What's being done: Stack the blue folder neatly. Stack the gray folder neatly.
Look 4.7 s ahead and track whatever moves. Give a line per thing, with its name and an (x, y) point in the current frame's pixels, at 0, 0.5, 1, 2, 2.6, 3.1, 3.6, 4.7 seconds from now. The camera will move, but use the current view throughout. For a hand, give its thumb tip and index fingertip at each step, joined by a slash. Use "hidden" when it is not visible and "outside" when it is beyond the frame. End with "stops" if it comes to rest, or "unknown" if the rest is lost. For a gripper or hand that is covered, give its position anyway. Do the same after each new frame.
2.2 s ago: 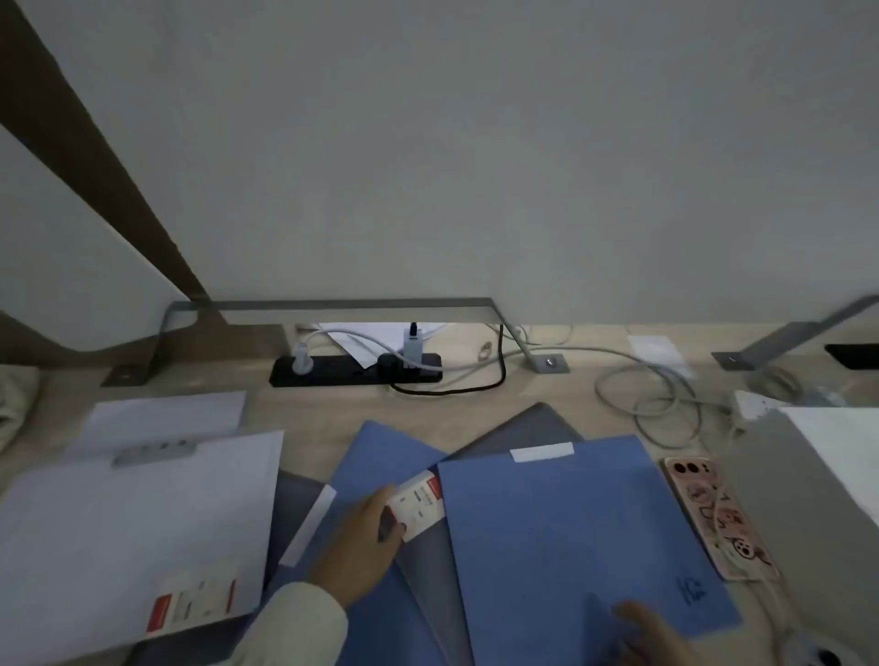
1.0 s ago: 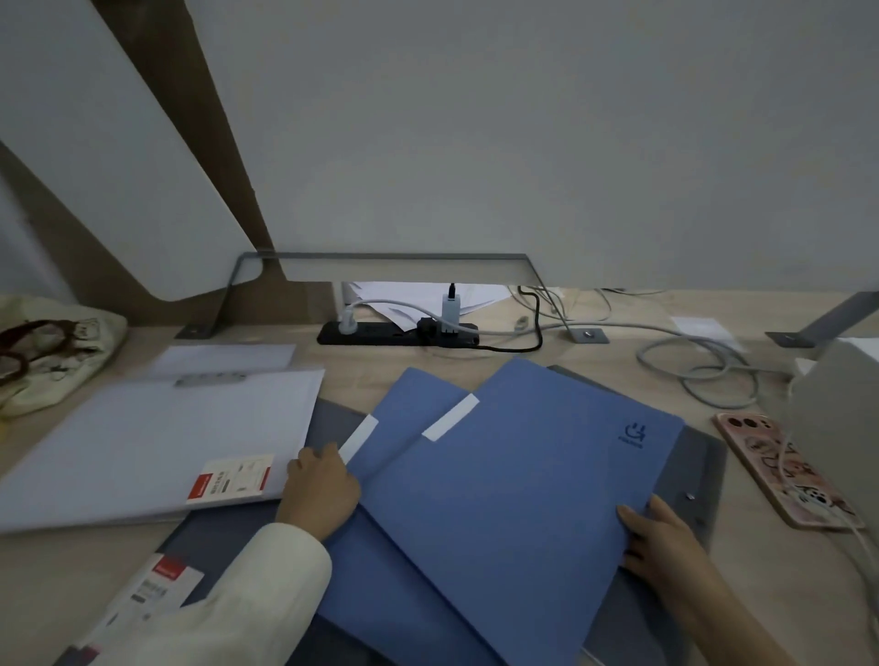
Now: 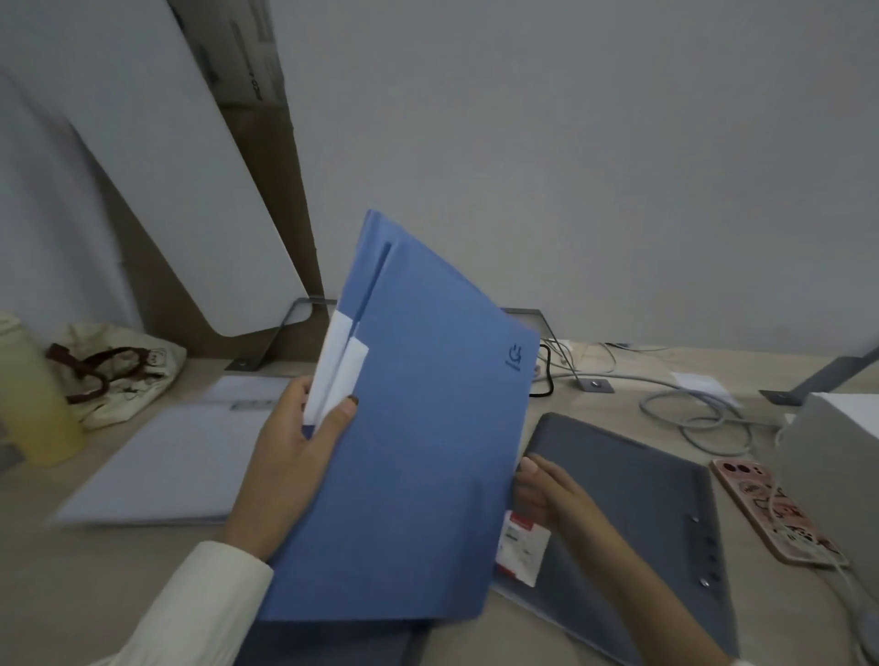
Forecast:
blue folder: (405, 446) (485, 440) (488, 446) (737, 565) (687, 587) (637, 576) stops
blue folder: (360, 282) (494, 277) (483, 303) hidden hidden hidden hidden hidden
gray folder: (625, 529) (625, 529) (625, 529) (567, 484) (482, 471) (363, 480) (320, 525) (384, 568)
gray folder: (330, 643) (330, 643) (330, 643) (330, 643) (330, 643) (330, 643) (330, 643) outside
left hand: (350, 392)/(342, 380) (390, 463)/(376, 461) (389, 475)/(387, 463) (550, 537)/(540, 542) (400, 448)/(384, 436) (262, 486)/(251, 487) (222, 540)/(228, 541) (291, 583)/(302, 559)
right hand: (518, 461)/(511, 454) (571, 460)/(567, 422) (579, 482)/(568, 473) (800, 590)/(754, 564) (742, 589)/(722, 581) (734, 580)/(765, 572) (468, 595)/(503, 583) (468, 513)/(454, 528)

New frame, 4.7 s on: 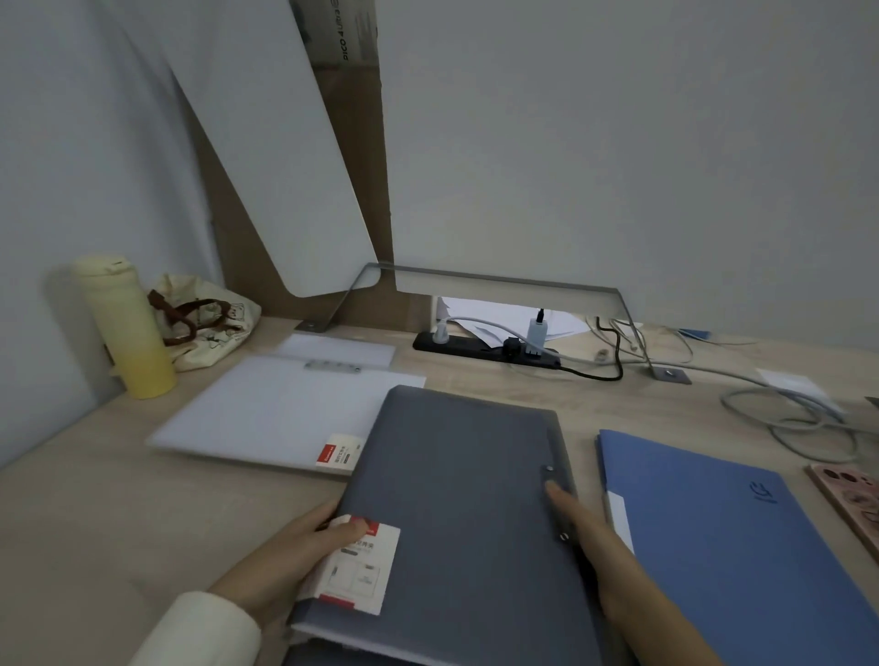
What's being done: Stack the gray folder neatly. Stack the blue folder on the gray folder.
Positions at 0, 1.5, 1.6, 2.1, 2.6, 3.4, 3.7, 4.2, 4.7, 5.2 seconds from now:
blue folder: (721, 556) (721, 556) (721, 556) (721, 556) (721, 556) (742, 586) (750, 595) (706, 524) (458, 534) (454, 541)
gray folder: (460, 522) (451, 461) (454, 463) (466, 507) (458, 540) (467, 527) (467, 527) (467, 527) hidden hidden
gray folder: (343, 656) (450, 269) (448, 270) hidden hidden hidden hidden hidden hidden hidden
left hand: (366, 525)/(376, 505) (370, 486)/(320, 425) (364, 504)/(319, 429) (390, 463)/(376, 472) (392, 485)/(369, 485) (680, 552)/(657, 537) (655, 545)/(651, 543) (623, 464)/(610, 444) (376, 494)/(379, 480) (372, 523)/(381, 479)
right hand: (542, 482)/(524, 497) (587, 495)/(567, 428) (587, 503)/(564, 443) (562, 473)/(550, 486) (531, 510)/(559, 521) (830, 615)/(852, 601) (839, 612)/(851, 589) (805, 540)/(788, 542) (547, 522)/(554, 504) (542, 519)/(566, 498)

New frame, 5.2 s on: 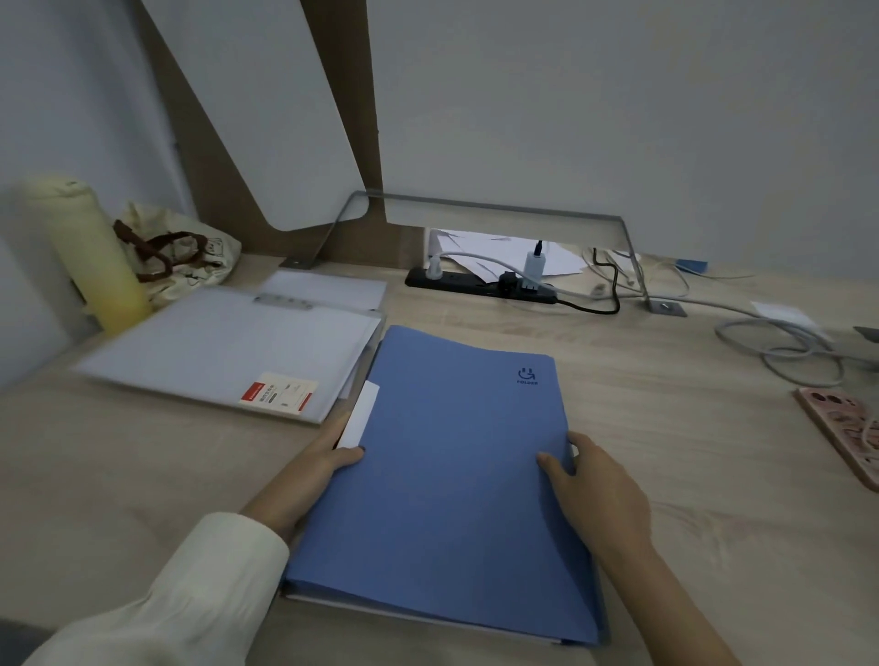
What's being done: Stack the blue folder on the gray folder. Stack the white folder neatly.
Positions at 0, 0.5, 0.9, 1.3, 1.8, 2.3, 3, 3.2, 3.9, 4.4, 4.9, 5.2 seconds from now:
blue folder: (456, 464) (474, 464) (551, 456) (604, 457) (647, 421) stops
gray folder: hidden hidden (475, 366) (530, 364) (520, 376) stops
white translucent folder: (240, 347) (240, 347) (240, 347) (240, 347) (240, 347) (256, 371) (269, 344) (252, 339) (263, 345) (254, 261) (341, 384) (340, 349)
white translucent folder: (325, 290) (325, 290) (325, 290) (325, 290) (325, 290) (325, 290) (325, 290) (325, 290) (315, 370) (268, 366) (224, 445) (224, 445)
left hand: (374, 450)/(380, 408) (393, 456)/(398, 417) (492, 445)/(498, 403) (555, 435)/(557, 391) (376, 347)/(373, 320) (171, 360)/(103, 372) (154, 364)/(159, 355) (215, 383)/(243, 370) (220, 394)/(224, 347) (136, 334)/(136, 305) (134, 389)/(175, 369) (210, 351)/(223, 342)
right hand: (543, 442)/(566, 423) (568, 451)/(579, 417) (667, 453)/(671, 421) (724, 461)/(742, 431) (523, 334)/(521, 314) (365, 345)/(363, 340) (392, 327)/(370, 331) (384, 328)/(368, 342) (339, 372)/(341, 373) (384, 409)/(384, 413) (460, 320)/(431, 350) (436, 343)/(426, 328)

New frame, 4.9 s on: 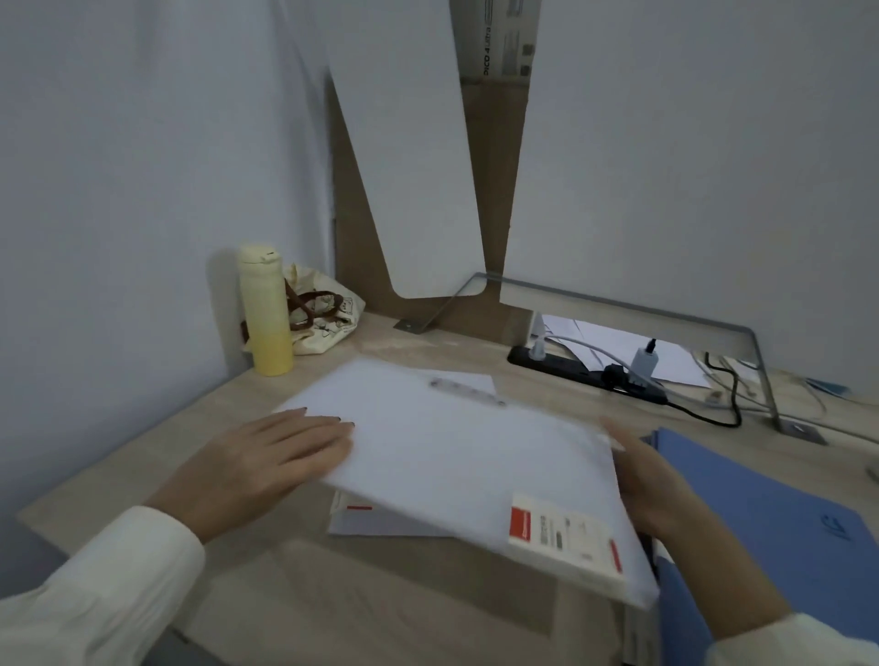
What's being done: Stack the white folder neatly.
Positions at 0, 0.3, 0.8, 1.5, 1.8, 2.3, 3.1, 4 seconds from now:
white translucent folder: (460, 460) (460, 424) (436, 424) (431, 437) (433, 436) (446, 360) (451, 497) (464, 516)
white translucent folder: (391, 515) (391, 515) (391, 515) (424, 512) (427, 527) hidden hidden hidden
left hand: (317, 444)/(346, 430) (366, 414)/(375, 407) (381, 416)/(381, 412) (375, 417)/(381, 428) (385, 419)/(365, 426) (386, 422)/(353, 394) (391, 453)/(384, 496) (488, 467)/(462, 439)
right hand: (590, 422)/(560, 447) (563, 440)/(551, 422) (529, 477)/(515, 466) (511, 455)/(516, 455) (508, 452)/(520, 453) (521, 415)/(526, 392) (519, 478)/(522, 518) (654, 464)/(652, 511)

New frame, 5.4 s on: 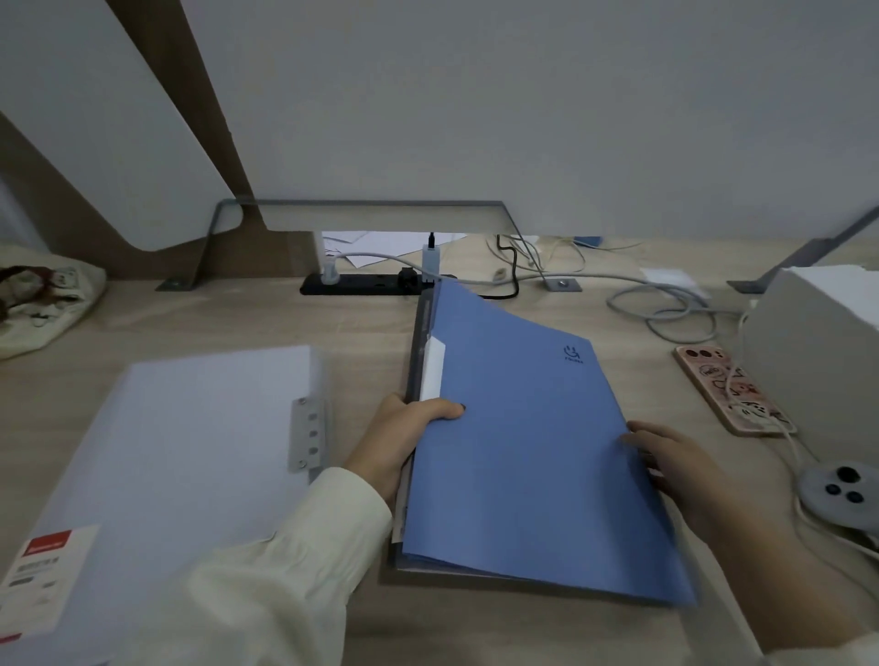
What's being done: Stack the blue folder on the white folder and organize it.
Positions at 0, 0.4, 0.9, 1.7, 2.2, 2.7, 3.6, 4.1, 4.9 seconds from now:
blue folder: (529, 446) (459, 422) (262, 442) (264, 453) (272, 452) (249, 344) (265, 367) (236, 384) (186, 365)
blue folder: hidden hidden hidden hidden (23, 630) outside (124, 214) hidden hidden
gray folder: (415, 371) (324, 310) hidden hidden (43, 416) (68, 342) (123, 183) hidden hidden
white translucent folder: (185, 488) (185, 488) (185, 488) (185, 488) (273, 616) (169, 479) outside outside (45, 431)
left hand: (465, 412)/(461, 413) (361, 389)/(364, 382) (77, 445)/(115, 449) (67, 447)/(97, 485) (97, 481)/(111, 481) (32, 452)/outside outside/(50, 408) (7, 375)/(54, 387) outside
right hand: (618, 439)/(611, 423) (525, 382)/(522, 392) (288, 391)/(312, 401) (294, 422)/(319, 444) (281, 432)/(312, 447) (236, 359)/(271, 330) (223, 405)/(266, 342) (229, 349)/(242, 360) (185, 324)/(211, 354)

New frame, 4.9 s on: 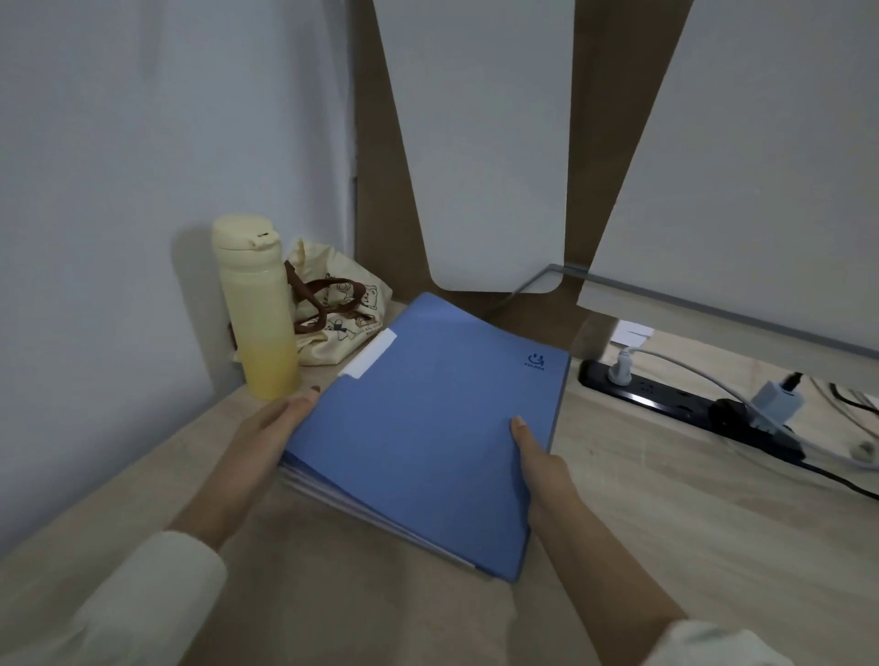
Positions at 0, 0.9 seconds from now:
blue folder: (439, 419) (438, 398)
white translucent folder: (378, 519) (402, 506)
left hand: (317, 389)/(334, 391) (287, 400)/(315, 394)
right hand: (507, 413)/(501, 442) (505, 396)/(541, 374)

